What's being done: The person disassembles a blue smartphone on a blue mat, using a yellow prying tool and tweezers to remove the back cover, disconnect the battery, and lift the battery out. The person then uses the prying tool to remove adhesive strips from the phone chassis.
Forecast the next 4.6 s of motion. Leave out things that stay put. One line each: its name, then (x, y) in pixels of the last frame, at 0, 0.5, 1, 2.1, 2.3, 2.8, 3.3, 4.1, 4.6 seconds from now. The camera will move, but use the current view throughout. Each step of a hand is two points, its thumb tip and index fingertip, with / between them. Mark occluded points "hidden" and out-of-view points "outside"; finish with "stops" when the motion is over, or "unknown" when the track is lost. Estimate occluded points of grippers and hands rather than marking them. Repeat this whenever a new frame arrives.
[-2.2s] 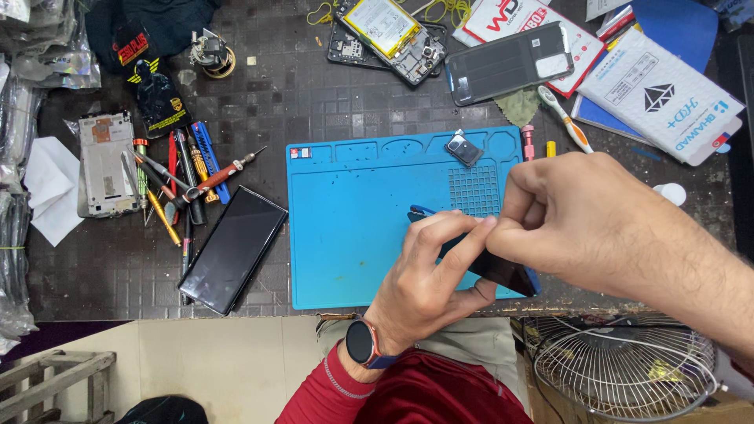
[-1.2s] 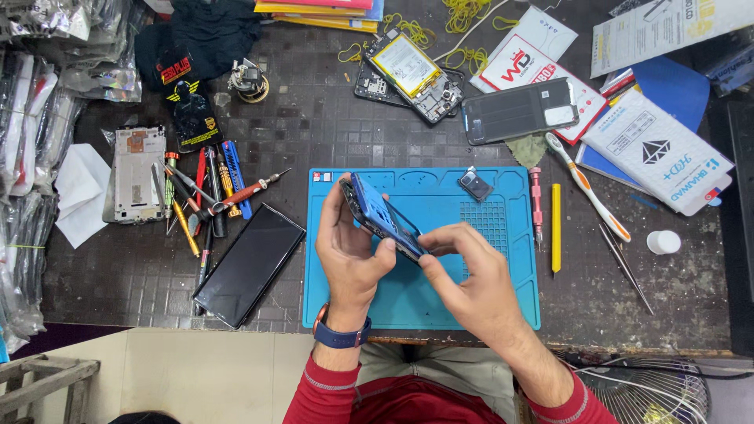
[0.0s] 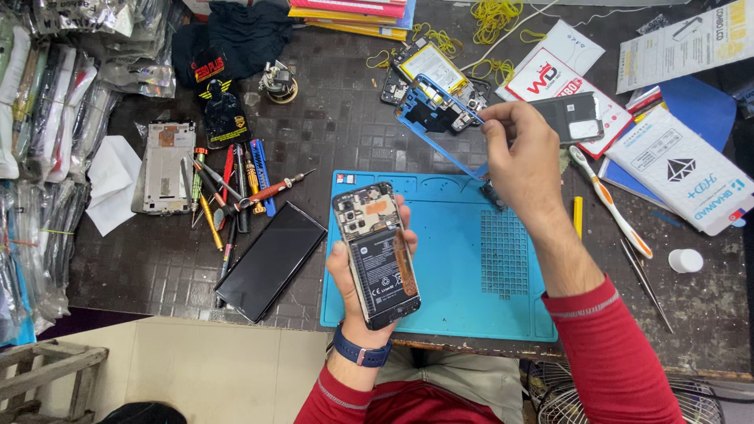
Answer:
smartphone body with exposed battery: (376, 256) (395, 246) (419, 250) (435, 255) stops
blue phone frame: (445, 126) (414, 129) (411, 138) (415, 143) stops
small black speaker cover: (394, 314) (405, 306) (428, 307) (441, 308) stops
left hand: (337, 240)/(380, 196) (357, 221)/(402, 190) (387, 222)/(431, 195) (413, 227)/(443, 224) (415, 226)/(443, 222) (420, 228)/(442, 215) (423, 230)/(445, 215) (429, 233)/(450, 219) (428, 233)/(450, 220)
right hand: (490, 123)/(487, 117) (442, 102)/(440, 101) (438, 117)/(433, 115) (460, 233)/(462, 226) (452, 238)/(460, 227) (453, 232)/(460, 223) (453, 230)/(461, 223) (456, 229)/(463, 224) (467, 226)/(470, 227)

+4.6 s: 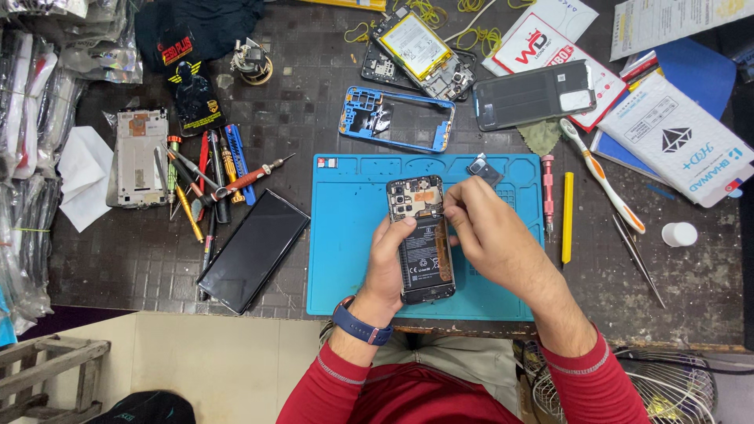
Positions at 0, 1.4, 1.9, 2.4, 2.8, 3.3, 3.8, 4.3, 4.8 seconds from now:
smartphone body with exposed battery: (421, 240) (406, 224) (398, 222) (395, 225) (392, 225) (384, 229) (382, 236) (391, 238) (406, 233)
yellow utility knife: (567, 218) (577, 216) (580, 285) (511, 312) (504, 326) (493, 331) (462, 366) (532, 327) (471, 306)
small black speaker cover: (429, 293) (426, 277) (439, 267) (443, 268) (439, 269) (435, 268) (438, 269) (445, 275) (451, 285)
left hand: (410, 219)/(434, 203) (366, 198)/(422, 175) (355, 212)/(414, 176) (351, 219)/(407, 180) (347, 221)/(405, 180) (344, 228)/(393, 190) (343, 238)/(385, 198) (351, 235)/(396, 198) (372, 225)/(420, 202)
right hand: (451, 210)/(454, 211) (579, 241)/(588, 226) (551, 286)/(551, 272) (477, 308)/(481, 298) (467, 311)/(473, 305) (456, 311)/(463, 307) (433, 339)/(438, 342) (496, 310)/(504, 306) (444, 314)/(449, 287)

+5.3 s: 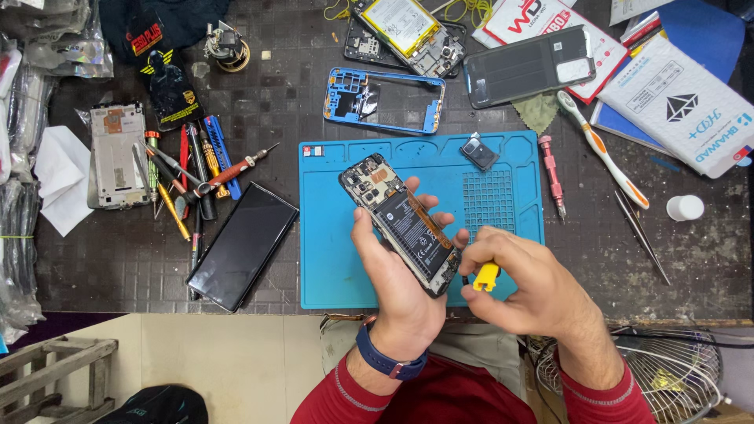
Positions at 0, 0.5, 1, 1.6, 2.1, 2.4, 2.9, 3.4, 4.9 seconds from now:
smartphone body with exposed battery: (399, 224) (397, 224) (391, 229) (388, 234) (388, 229) (358, 229) (328, 231) (334, 237) (304, 252)
yellow utility knife: (487, 277) (500, 289) (475, 334) (499, 282) (508, 258) (551, 209) (443, 147) (360, 153) (394, 144)
small black speaker cover: (462, 272) (464, 274) (449, 273) (451, 277) (456, 271) (487, 222) (413, 143) (340, 146) (356, 172)
left hand: (358, 211)/(414, 183) (354, 218)/(408, 178) (340, 229)/(403, 179) (332, 237)/(399, 184) (333, 225)/(401, 179) (305, 233)/(365, 179) (277, 237)/(331, 182) (283, 244)/(337, 188) (252, 269)/(303, 205)
right hand: (464, 291)/(471, 270) (461, 293)/(475, 270) (435, 302)/(457, 279) (473, 274)/(468, 234) (476, 270)/(476, 260) (512, 226)/(517, 218) (434, 153)/(450, 147) (366, 162)/(369, 149) (378, 170)/(381, 163)

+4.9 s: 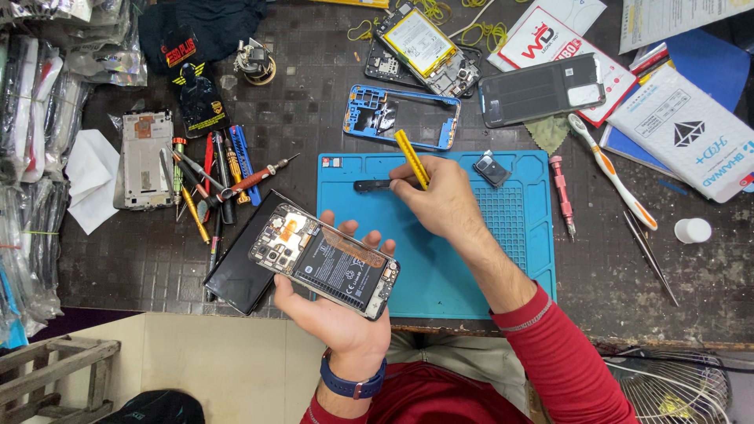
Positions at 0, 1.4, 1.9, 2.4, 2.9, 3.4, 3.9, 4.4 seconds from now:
smartphone body with exposed battery: (325, 260) (338, 256) (334, 256) (333, 256) (341, 254) (340, 256) (338, 254) (344, 240)
yellow utility knife: (413, 160) (463, 146) (406, 141) (427, 139) (497, 151) (445, 145) (402, 138) (418, 146)
small black speaker cover: (376, 185) (419, 165) (374, 159) (395, 160) (459, 170) (407, 163) (373, 160) (390, 168)
left hand: (275, 274)/(326, 215) (292, 264)/(341, 211) (287, 265)/(336, 211) (287, 264)/(336, 210) (296, 262)/(345, 209) (293, 263)/(342, 210) (291, 262)/(341, 209) (298, 246)/(350, 195)
right hand: (398, 185)/(399, 178) (440, 166)/(442, 161) (395, 160)/(398, 155) (415, 156)/(419, 153) (486, 167)/(491, 166) (429, 160)/(432, 158) (392, 154)/(399, 153) (413, 156)/(424, 154)

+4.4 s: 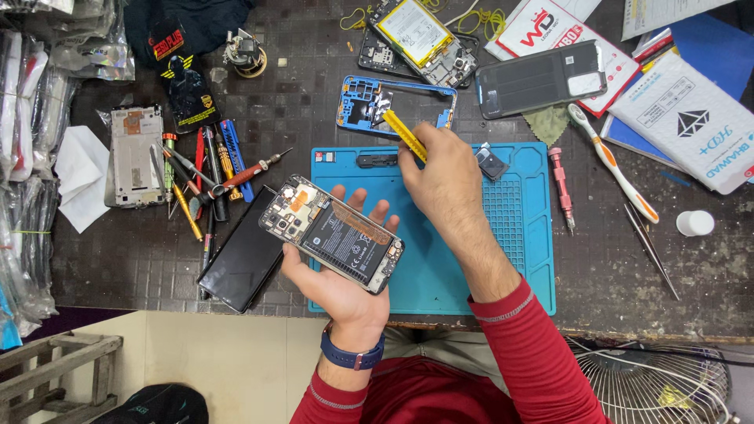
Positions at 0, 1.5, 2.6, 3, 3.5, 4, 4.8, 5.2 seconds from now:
smartphone body with exposed battery: (332, 234) (424, 234) (416, 233) (417, 234) (419, 234) (422, 237) (432, 241) (427, 241)
yellow utility knife: (406, 137) (603, 179) stops
metal tweezers: (652, 251) (652, 251) (702, 255) (565, 306) (558, 264) (597, 219) (601, 236) (601, 236)
left hand: (285, 242)/(338, 189) (388, 212)/(442, 197) (374, 210)/(447, 198) (377, 212)/(447, 199) (378, 212)/(449, 200) (384, 215)/(452, 202) (398, 229)/(452, 209) (393, 230)/(442, 203)
right hand: (403, 147)/(414, 145) (466, 236)/(467, 223) (686, 287)/(679, 280) (539, 296)/(544, 287) (535, 275)/(539, 252) (588, 233)/(621, 211) (457, 250)/(464, 233) (460, 254)/(467, 240)

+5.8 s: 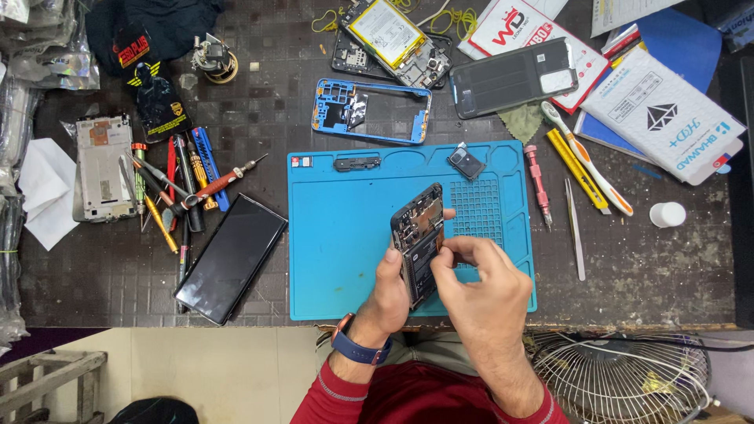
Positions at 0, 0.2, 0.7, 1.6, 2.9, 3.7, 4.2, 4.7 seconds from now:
left hand: (391, 245)/(434, 206) (392, 252)/(427, 204) (405, 269)/(440, 215) (371, 234)/(424, 212) (381, 237)/(441, 215) (385, 238)/(444, 219) (383, 238)/(440, 219) (386, 252)/(437, 218)
right hand: (445, 252)/(451, 241) (443, 261)/(450, 245) (446, 263)/(456, 258) (432, 266)/(449, 246) (445, 248)/(448, 237) stops

